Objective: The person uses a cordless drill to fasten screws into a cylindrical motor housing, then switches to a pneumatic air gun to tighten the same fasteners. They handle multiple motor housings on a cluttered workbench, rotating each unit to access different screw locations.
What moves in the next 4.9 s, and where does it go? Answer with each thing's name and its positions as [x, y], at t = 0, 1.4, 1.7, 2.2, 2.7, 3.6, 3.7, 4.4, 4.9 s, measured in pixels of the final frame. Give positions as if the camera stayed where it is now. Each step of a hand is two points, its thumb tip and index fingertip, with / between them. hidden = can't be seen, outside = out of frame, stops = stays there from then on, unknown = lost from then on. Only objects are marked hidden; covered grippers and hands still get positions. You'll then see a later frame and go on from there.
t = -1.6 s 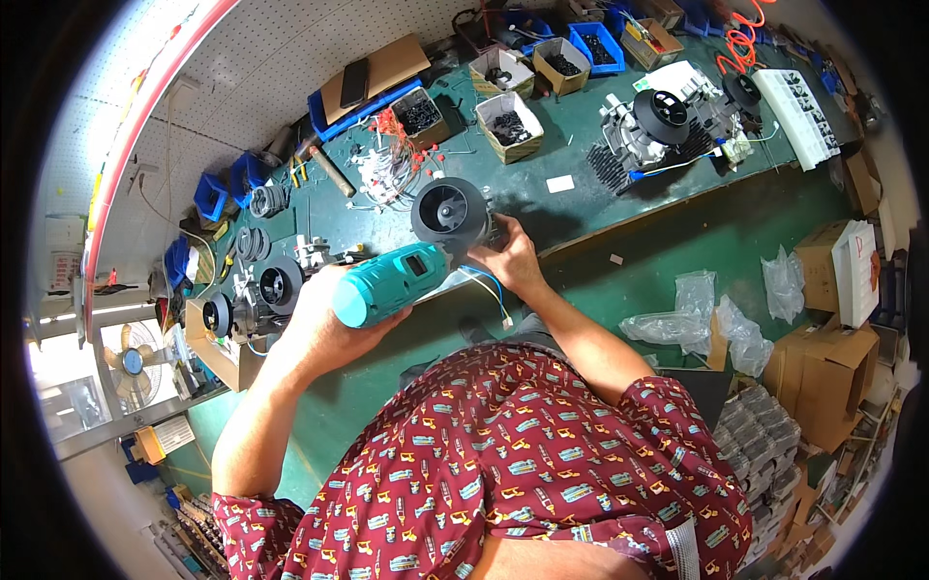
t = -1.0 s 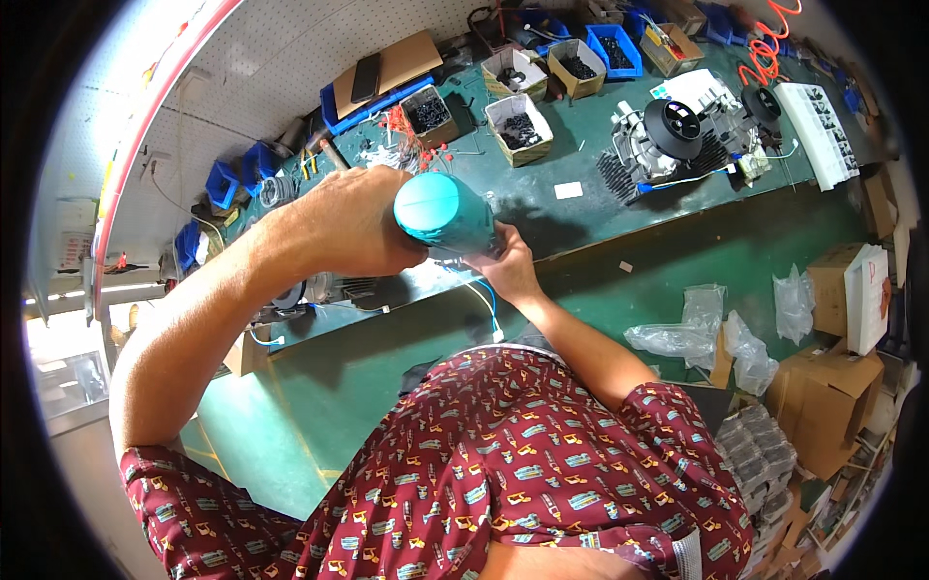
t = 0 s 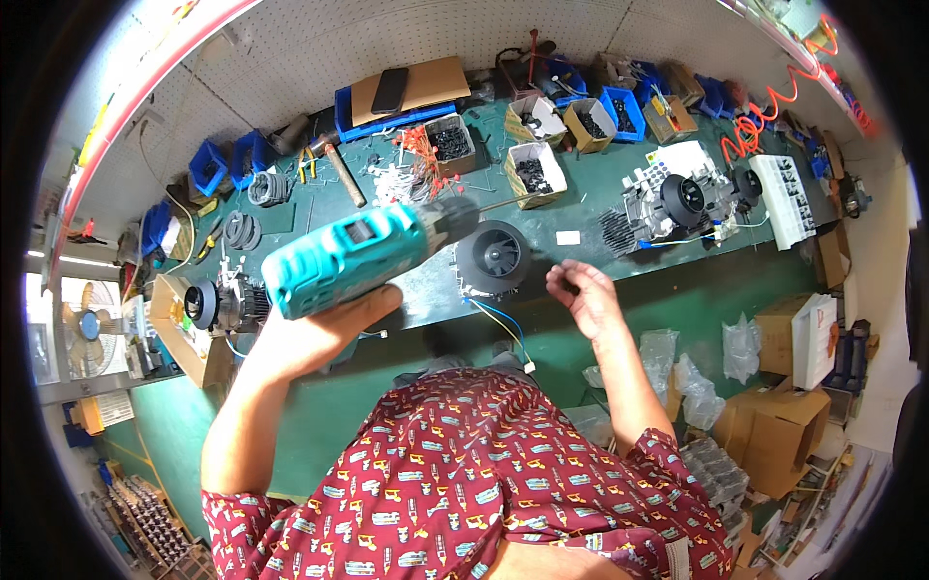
teal cordless drill: [363, 258] [337, 267] [337, 267] [308, 264] [361, 230] [448, 192] [444, 193] [453, 200] [268, 245]
handful of small black screws: [566, 286] [498, 183] [491, 178] [470, 221] hidden hidden hidden hidden hidden
left hand: [396, 298]/[387, 265] [377, 286]/[369, 269] [375, 281]/[370, 274] [337, 298]/[332, 263] [368, 274]/[363, 247] [408, 242]/[401, 223] [408, 245]/[401, 223] [419, 247]/[413, 224] [283, 296]/[288, 247]
right hand: [569, 271]/[564, 264] [492, 175]/[485, 174] [485, 183]/[476, 179] [482, 224]/[469, 222] [474, 246]/[463, 248] [521, 262]/[515, 239] [512, 272]/[508, 249] [508, 276]/[503, 252] [581, 303]/[578, 290]

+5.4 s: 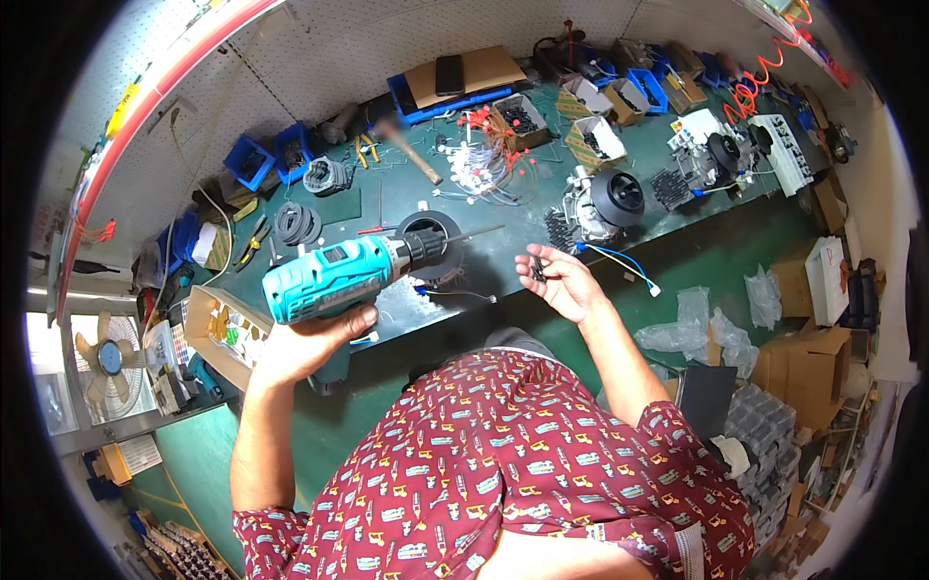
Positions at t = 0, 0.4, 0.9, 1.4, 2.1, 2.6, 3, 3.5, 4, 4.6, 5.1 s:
teal cordless drill: [340, 280] [331, 296] [333, 274] [328, 207] [357, 185] [368, 192] [364, 196] [357, 190] [229, 298] [260, 358] [269, 359]
handful of small black screws: [537, 270] [495, 239] [490, 231] [453, 215] [454, 224] [455, 229] [451, 230] [445, 224] [481, 278] [411, 309] [411, 303]
left hand: [372, 315]/[363, 285] [366, 324]/[359, 305] [368, 302]/[358, 286] [350, 247]/[354, 210] [364, 224]/[369, 186] [371, 227]/[377, 197] [369, 230]/[373, 206] [367, 226]/[371, 189] [254, 329]/[248, 298] [279, 388]/[276, 365] [289, 386]/[284, 362]
right hand: [545, 266]/[530, 248] [500, 228]/[492, 225] [492, 219]/[483, 215] [457, 213]/[448, 213] [449, 230]/[432, 227] [438, 245]/[432, 229] [433, 244]/[426, 226] [428, 237]/[422, 220] [478, 266]/[475, 258] [408, 300]/[407, 290] [407, 287]/[406, 285]

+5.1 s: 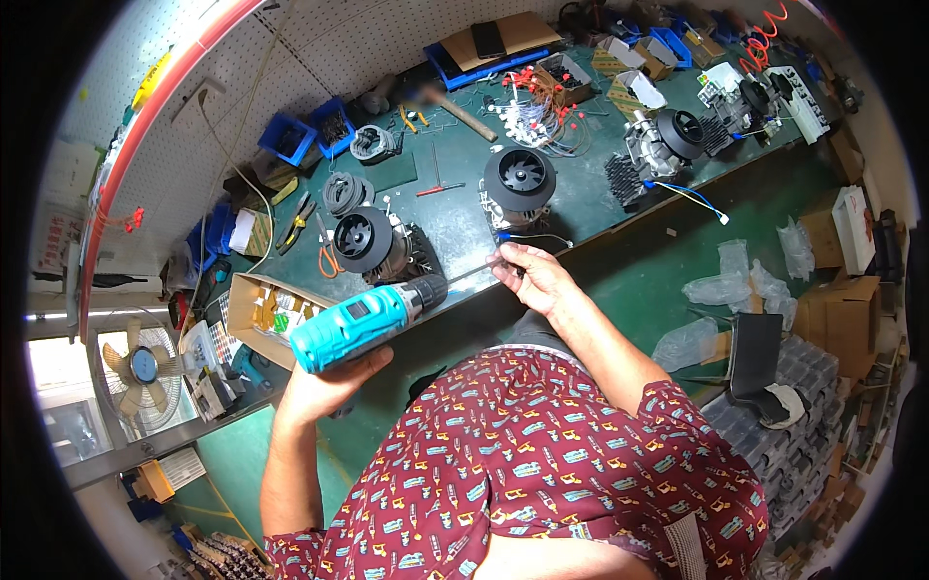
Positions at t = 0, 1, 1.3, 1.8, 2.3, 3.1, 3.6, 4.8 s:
teal cordless drill: [359, 326] [393, 307] [401, 230] [438, 188] [451, 163] [460, 169] [414, 224] [444, 254]
handful of small black screws: [511, 265] [492, 253] [509, 239] hidden hidden hidden [546, 249] [570, 238]
left hand: [387, 358]/[378, 330] [410, 333]/[400, 307] [411, 266]/[417, 230] [424, 230]/[429, 193] [434, 213]/[448, 175] [455, 226]/[463, 190] [435, 280]/[445, 221] [470, 295]/[470, 252]
right hand: [506, 248]/[503, 247] [493, 233]/[480, 238] [513, 228]/[507, 239] [507, 223]/[504, 239] [514, 217]/[506, 239] [510, 218]/[503, 237] [546, 238]/[529, 235] [567, 221]/[560, 217]

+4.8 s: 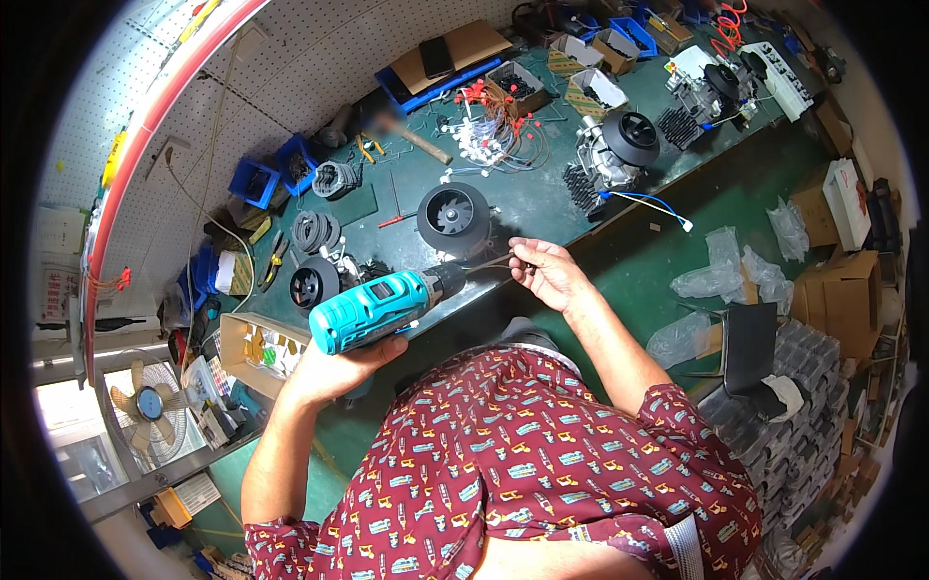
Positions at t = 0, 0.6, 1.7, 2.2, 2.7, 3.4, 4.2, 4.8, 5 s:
teal cordless drill: [377, 309] [419, 227] [454, 215] [458, 216] [366, 248] [323, 338] [264, 275] [312, 225] [332, 205]
handful of small black screws: [524, 264] hidden hidden hidden [534, 250] [499, 233] [418, 187] hidden hidden
left hand: [404, 345]/[402, 304] [420, 275]/[411, 245] [422, 256]/[426, 223] [430, 257]/[430, 229] [393, 299]/[402, 245] [352, 369]/[345, 341] [291, 304]/[283, 270] [322, 264]/[321, 243] [328, 264]/[324, 248]
right hand: [519, 247]/[512, 243] [504, 251]/[490, 243] [468, 258]/[479, 227] [467, 257]/[479, 225] [535, 235]/[527, 230] [491, 208]/[485, 212] [411, 187]/[421, 186] [440, 213]/[442, 221] [439, 213]/[437, 221]

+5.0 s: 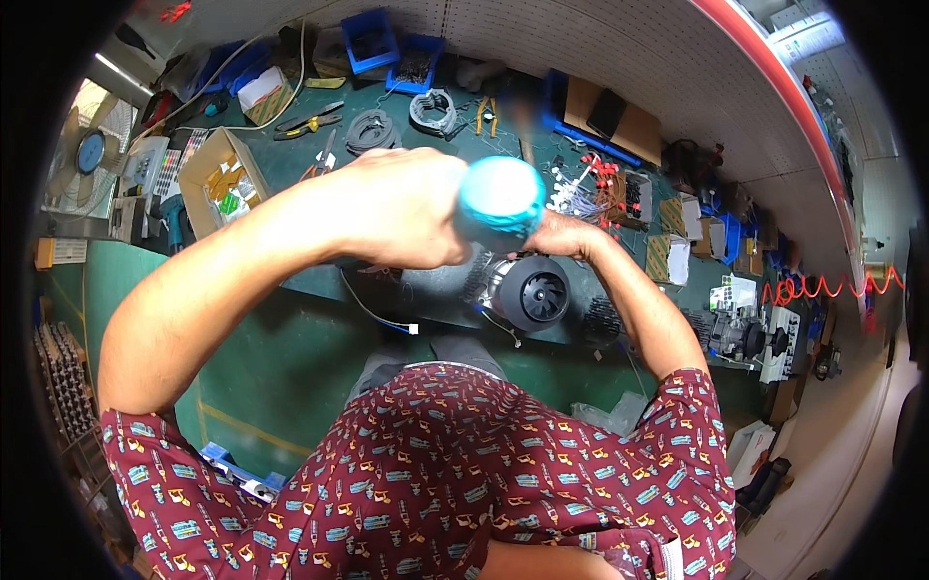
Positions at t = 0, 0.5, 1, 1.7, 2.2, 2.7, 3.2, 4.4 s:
teal cordless drill: [499, 203] [565, 236] [540, 248] [263, 210] [222, 232] [238, 211] [230, 196] [339, 144]
handful of small black screws: hidden hidden hidden hidden [459, 238] [470, 219] [431, 211] hidden
left hand: [445, 253]/[444, 223] [488, 254]/[474, 236] [486, 278]/[465, 250] [285, 275]/[291, 231] [236, 281]/[248, 246] [254, 263]/[264, 232] [240, 240]/[249, 210] [311, 184]/[341, 156]
right hand: [514, 247]/[504, 248] [520, 235]/[520, 234] [505, 250]/[509, 247] [596, 216]/[597, 204] [476, 219]/[474, 215] [483, 198]/[477, 196] [444, 197]/[438, 197] [385, 244]/[393, 211]

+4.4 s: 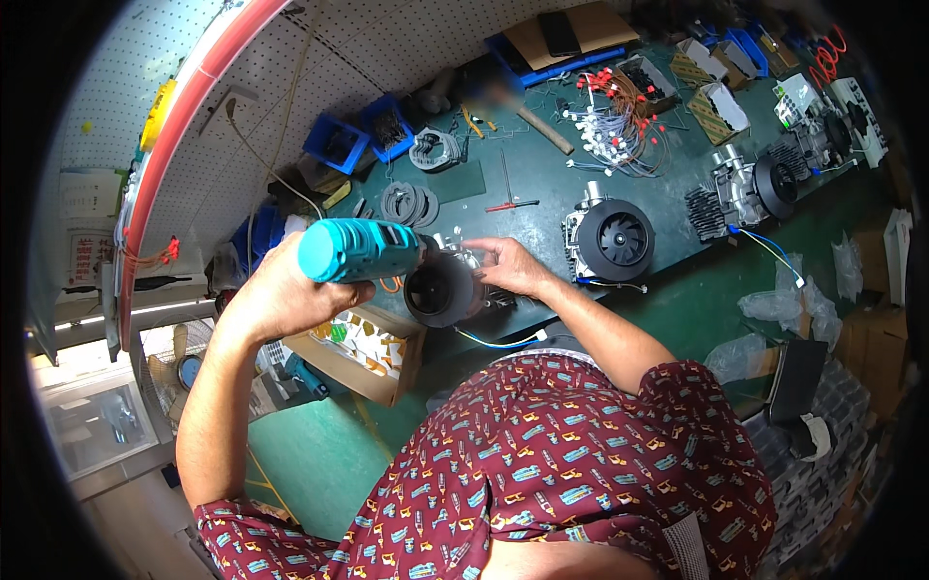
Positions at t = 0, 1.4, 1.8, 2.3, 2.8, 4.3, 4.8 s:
teal cordless drill: [360, 252] [353, 251] [361, 251] [359, 247] [371, 259] [305, 388] [315, 389]
handful of small black screws: hidden hidden hidden hidden hidden [481, 357] [449, 333]
left hand: [364, 294]/[370, 257] [372, 296]/[371, 257] [370, 295]/[365, 253] [369, 291]/[367, 257] [382, 296]/[383, 266] [325, 410]/[323, 385] [336, 413]/[333, 391]
right hand: [474, 277]/[461, 246] [472, 280]/[460, 250] [473, 281]/[459, 255] [468, 280]/[460, 254] [467, 279]/[458, 254] [475, 346]/[476, 335] [457, 324]/[449, 320]

